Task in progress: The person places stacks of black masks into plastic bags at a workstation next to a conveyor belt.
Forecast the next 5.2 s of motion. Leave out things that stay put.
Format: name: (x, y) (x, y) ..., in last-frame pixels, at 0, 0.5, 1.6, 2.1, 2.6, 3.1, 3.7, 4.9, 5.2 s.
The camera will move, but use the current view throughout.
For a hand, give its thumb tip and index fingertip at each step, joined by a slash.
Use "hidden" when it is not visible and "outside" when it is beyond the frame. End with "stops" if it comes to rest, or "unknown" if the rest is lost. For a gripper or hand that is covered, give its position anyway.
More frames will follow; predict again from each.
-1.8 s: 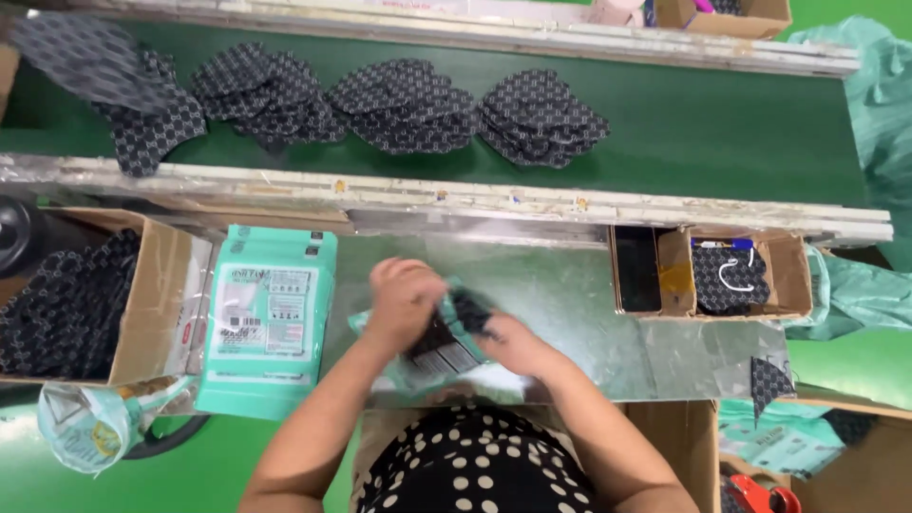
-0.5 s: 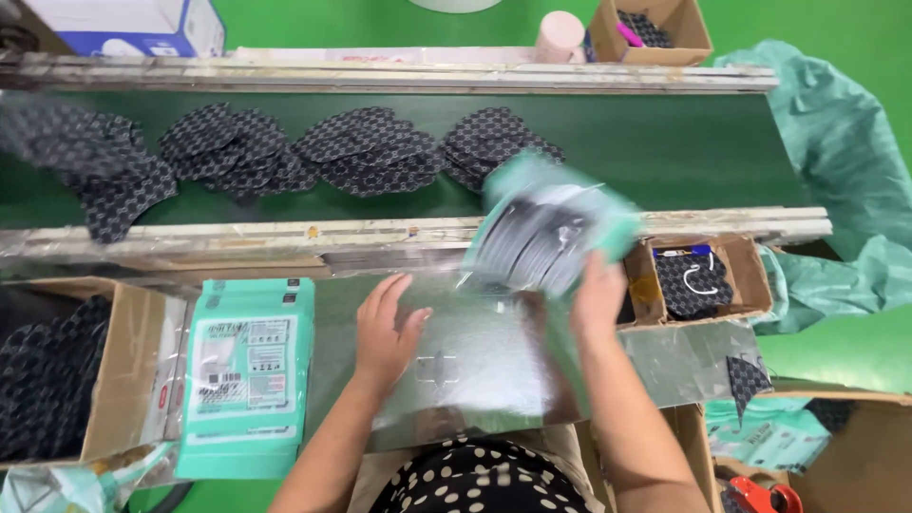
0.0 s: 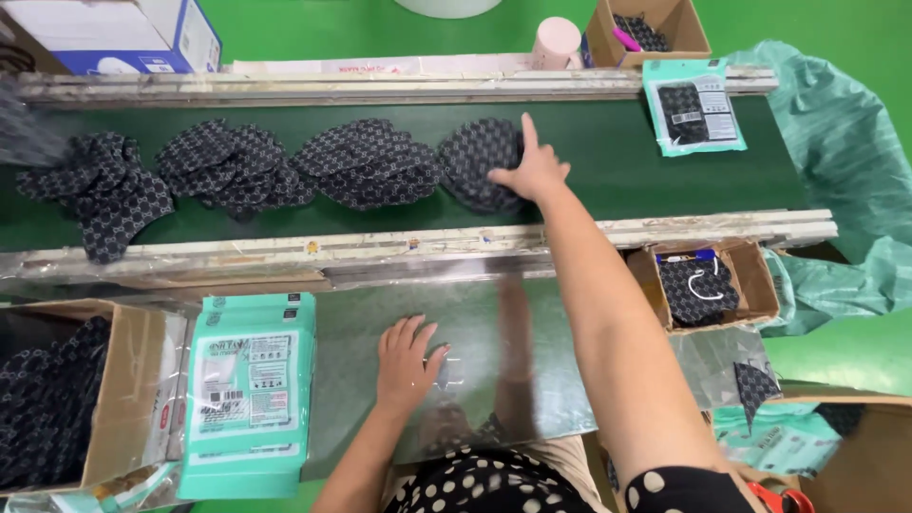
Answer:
teal plastic mask bag: (251, 379) (251, 379) (253, 371) (414, 378) (437, 388) (465, 404) (717, 160) stops
stack of black patterned masks: (484, 165) (462, 332) (471, 331) (485, 330) (452, 397) (459, 407) (713, 164) stops
stack of black patterned masks: (368, 164) (368, 164) (368, 164) (368, 164) (368, 164) (368, 164) (507, 164) (513, 328) (489, 350)
left hand: (443, 348)/(431, 324) (422, 337)/(436, 318) (306, 328)/(287, 328) (431, 364)/(430, 347) (446, 342)/(442, 340) (464, 360)/(460, 358) (525, 210)/(513, 152) (346, 333)/(340, 317) (265, 328)/(248, 324)
right hand: (496, 174)/(533, 116) (499, 337)/(506, 282) (474, 358)/(473, 340) (468, 369)/(458, 352) (461, 396)/(462, 387) (477, 363)/(475, 360) (564, 336)/(549, 328) (504, 358)/(503, 343) (500, 363)/(494, 342)

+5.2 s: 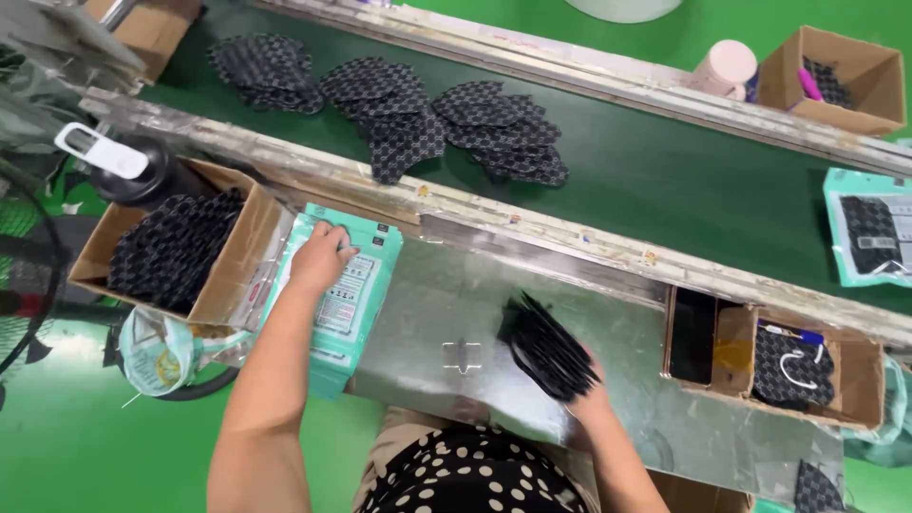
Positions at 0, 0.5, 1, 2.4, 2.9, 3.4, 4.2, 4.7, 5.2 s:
teal plastic mask bag: (335, 285) (480, 284) (501, 346) (540, 371) (562, 372) (852, 223) stops
teal plastic mask bag: hidden (348, 292) (348, 292) (348, 292) (348, 292) (348, 292) (348, 292) (330, 299) (454, 299)
stack of black patterned masks: (549, 349) (570, 329) (548, 329) (538, 367) (564, 371) (856, 235) stops
stack of black patterned masks: (502, 131) (502, 131) (502, 131) (502, 131) (502, 131) (619, 162) (554, 374) (589, 357) (557, 327)
left hand: (358, 252)/(345, 243) (480, 342)/(494, 338) (506, 303)/(507, 302) (558, 337)/(552, 331) (599, 344)/(595, 332) (625, 207)/(642, 176) (528, 354)/(548, 314) (363, 268)/(349, 254) (472, 339)/(483, 331)
right hand: (552, 367)/(553, 345) (541, 349)/(542, 339) (540, 359)/(532, 351) (579, 371)/(584, 376) (605, 372)/(604, 360) (645, 370)/(646, 350) (550, 375)/(571, 347) (559, 373)/(562, 365) (535, 352)/(535, 342)

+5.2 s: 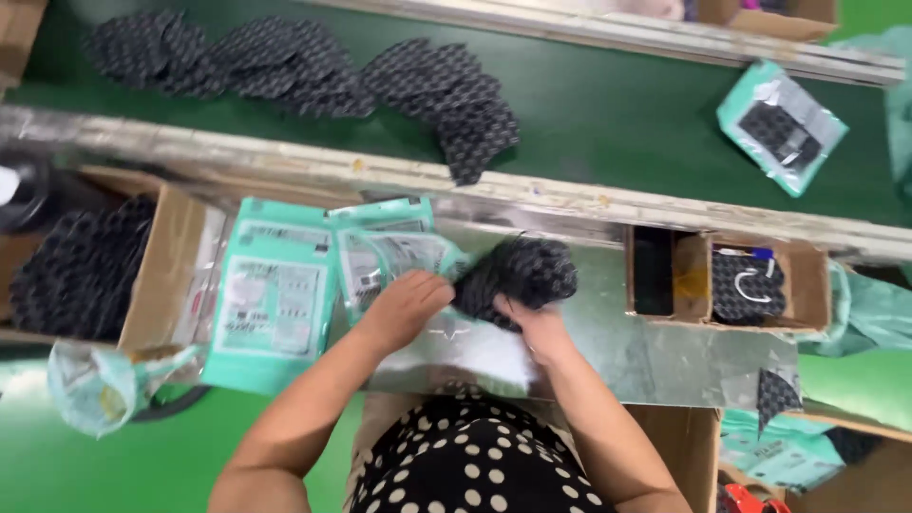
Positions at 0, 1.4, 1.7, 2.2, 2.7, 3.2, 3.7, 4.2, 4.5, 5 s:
teal plastic mask bag: (399, 271) (488, 363) (496, 355) (898, 174) stops
teal plastic mask bag: (382, 221) (401, 263) (401, 263) (401, 263) (401, 263) (401, 263) (401, 263) (404, 274) (434, 267) (456, 327)
stack of black patterned masks: (516, 279) (481, 365) (487, 358) (893, 194) stops
stack of black patterned masks: (445, 100) (445, 100) (445, 100) (449, 109) (427, 87) (536, 291) (516, 312) (514, 313) (520, 296) (518, 310)
left hand: (432, 306)/(442, 296) (495, 321)/(489, 312) (487, 311)/(483, 306) (479, 208)/(480, 189) (463, 140)/(445, 86) (491, 331)/(502, 251) (455, 306)/(470, 270) (416, 243)/(404, 234) (452, 288)/(451, 284) (478, 298)/(470, 271)
right hand: (498, 307)/(498, 296) (501, 322)/(498, 317) (504, 320)/(502, 315) (587, 293)/(599, 269) (570, 318)/(571, 304) (528, 318)/(545, 286) (517, 331)/(527, 296) (509, 333)/(515, 308) (512, 324)/(516, 303) (496, 340)/(496, 313)

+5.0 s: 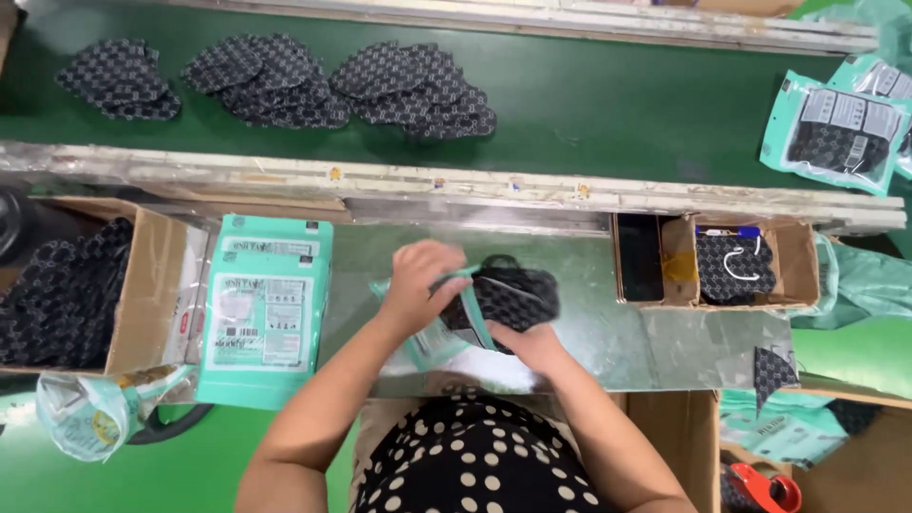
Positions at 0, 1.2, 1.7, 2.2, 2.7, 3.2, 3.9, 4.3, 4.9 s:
teal plastic mask bag: (435, 316) (475, 339) (723, 91) stops
teal plastic mask bag: (265, 316) (265, 316) (265, 316) (265, 316) (265, 316) (238, 316) (396, 265) (432, 314) (434, 324)
stack of black patterned masks: (506, 296) (468, 342) (732, 102) stops
stack of black patterned masks: (415, 90) (415, 90) (407, 88) (501, 292) (484, 306) (489, 293) (503, 271) (482, 292) (433, 332)
left hand: (464, 287)/(453, 261) (466, 292)/(465, 283) (445, 138)/(424, 85) (469, 316)/(461, 249) (449, 313)/(463, 278) (276, 270)/(261, 261) (421, 331)/(427, 320) (425, 287)/(422, 264) (437, 285)/(436, 280)
right hand: (488, 328)/(486, 301) (511, 304)/(514, 305) (541, 292)/(531, 281) (501, 315)/(513, 274) (477, 338)/(504, 275) (486, 311)/(476, 299) (485, 310)/(484, 293) (468, 323)/(466, 296) (467, 344)/(460, 330)

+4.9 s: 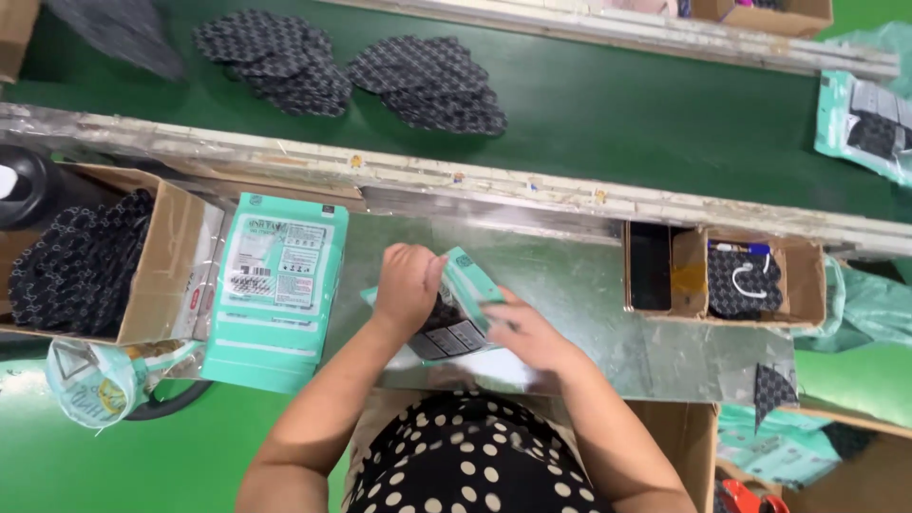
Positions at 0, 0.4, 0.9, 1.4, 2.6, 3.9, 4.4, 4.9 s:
teal plastic mask bag: (449, 311) (460, 341) (463, 336) (661, 146) (826, 92) stops
teal plastic mask bag: (281, 274) (281, 274) (281, 274) (281, 274) (281, 274) (439, 294) (445, 337) (458, 342)
stack of black patterned masks: (445, 322) (455, 346) (458, 339) (675, 162) (751, 114) stops
stack of black patterned masks: (428, 84) (428, 84) (428, 84) (435, 80) (481, 318) (492, 286) (438, 355) (428, 357)
left hand: (452, 276)/(450, 271) (475, 306)/(475, 295) (470, 301)/(464, 295) (473, 144)/(434, 87) (459, 299)/(467, 272) (445, 290)/(437, 259) (466, 302)/(466, 300) (465, 314)/(462, 305)
right hand: (476, 338)/(470, 323) (486, 308)/(486, 301) (489, 313)/(496, 308) (572, 271)/(563, 257) (492, 311)/(489, 276) (474, 311)/(474, 296) (463, 344)/(462, 335) (476, 315)/(473, 310)

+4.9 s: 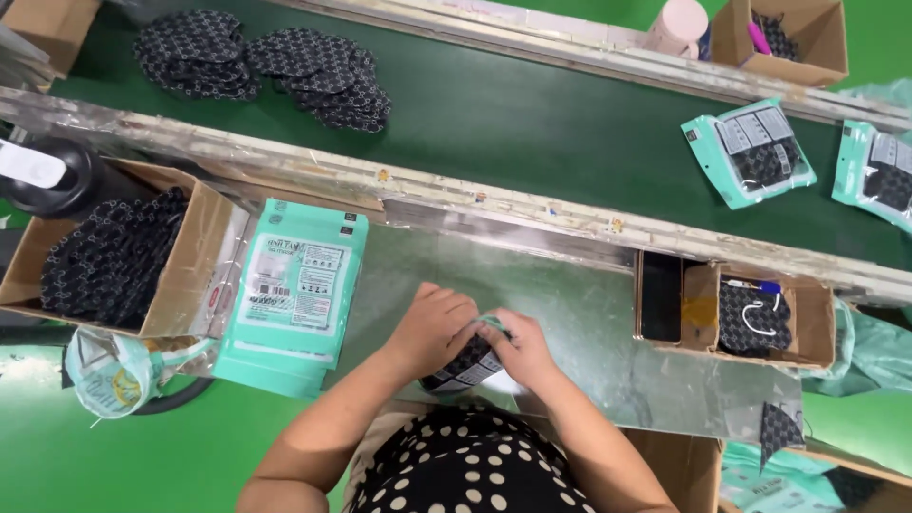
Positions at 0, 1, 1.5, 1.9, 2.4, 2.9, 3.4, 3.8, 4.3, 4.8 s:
teal plastic mask bag: (467, 356) (792, 189) stops
teal plastic mask bag: (295, 282) (295, 282) (295, 282) (295, 282) (301, 282) (417, 276) (445, 344) (452, 324) (459, 358) (458, 337)
stack of black patterned masks: (460, 359) (811, 202) stops
stack of black patterned masks: (321, 77) (369, 61) (496, 296) (495, 326) (500, 311) (521, 294) (484, 314) (447, 334) (452, 361) (449, 341)
left hand: (475, 329)/(474, 320) (387, 117)/(381, 87) (474, 337)/(479, 260) (447, 322)/(464, 289) (322, 246)/(310, 241) (429, 333)/(439, 323) (446, 291)/(441, 291) (453, 283)/(443, 283) (470, 324)/(468, 317) (456, 307)/(451, 302)
right hand: (484, 332)/(480, 326) (546, 303)/(545, 284) (496, 332)/(525, 279) (500, 319)/(492, 301) (493, 323)/(482, 304) (492, 309)/(492, 294) (487, 344)/(481, 330) (485, 350)/(482, 332) (483, 326)/(477, 308) (491, 327)/(496, 319)

